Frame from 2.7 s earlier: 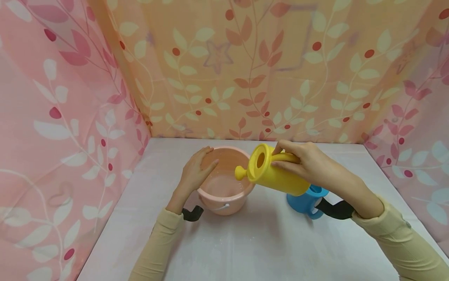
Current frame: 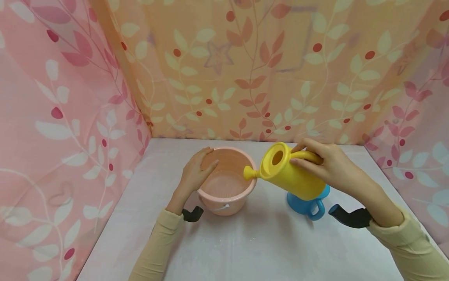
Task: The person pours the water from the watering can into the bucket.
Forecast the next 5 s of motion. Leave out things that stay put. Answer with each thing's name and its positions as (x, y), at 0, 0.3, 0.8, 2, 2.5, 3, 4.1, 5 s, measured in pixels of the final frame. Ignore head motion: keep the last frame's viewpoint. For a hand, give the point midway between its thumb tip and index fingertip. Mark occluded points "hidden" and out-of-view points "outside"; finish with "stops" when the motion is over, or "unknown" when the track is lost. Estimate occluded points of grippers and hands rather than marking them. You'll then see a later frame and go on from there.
yellow watering can: (293, 173) (294, 173) (300, 175) (308, 178) (311, 181) (314, 183) (338, 162) (349, 160)
right hand: (293, 160) (296, 161) (303, 160) (318, 164) (326, 170) (332, 173) (373, 165) (383, 165)

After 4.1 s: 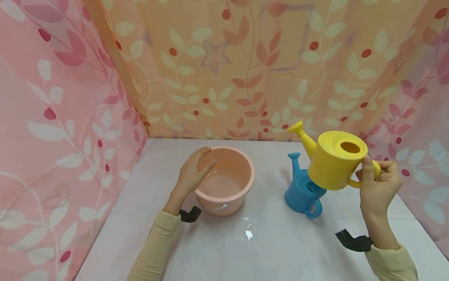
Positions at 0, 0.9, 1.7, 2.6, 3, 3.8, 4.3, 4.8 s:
yellow watering can: (335, 161) (346, 159) (343, 160) (339, 164) stops
right hand: (370, 163) (379, 163) (367, 164) (356, 169) (355, 170) (355, 170) (354, 171) (358, 177)

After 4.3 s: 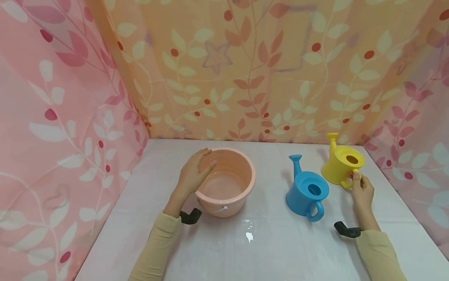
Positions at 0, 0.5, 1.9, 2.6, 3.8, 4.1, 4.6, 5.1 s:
right hand: (356, 173) (361, 179) (333, 196) (320, 205) (320, 208) (322, 208) (324, 207) (329, 205)

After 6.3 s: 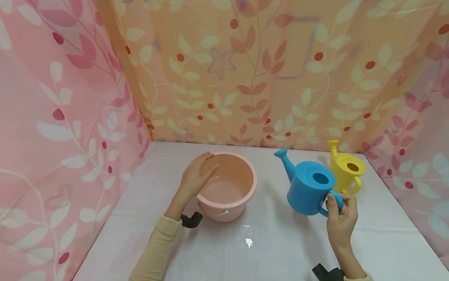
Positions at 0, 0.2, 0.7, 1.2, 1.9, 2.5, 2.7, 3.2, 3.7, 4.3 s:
blue watering can: (310, 188) (309, 187) (305, 186) (297, 189) (285, 195) (284, 193) (283, 191) stops
right hand: (331, 196) (331, 195) (329, 194) (321, 194) (310, 197) (308, 194) (308, 191) (307, 187) (305, 186) (305, 184)

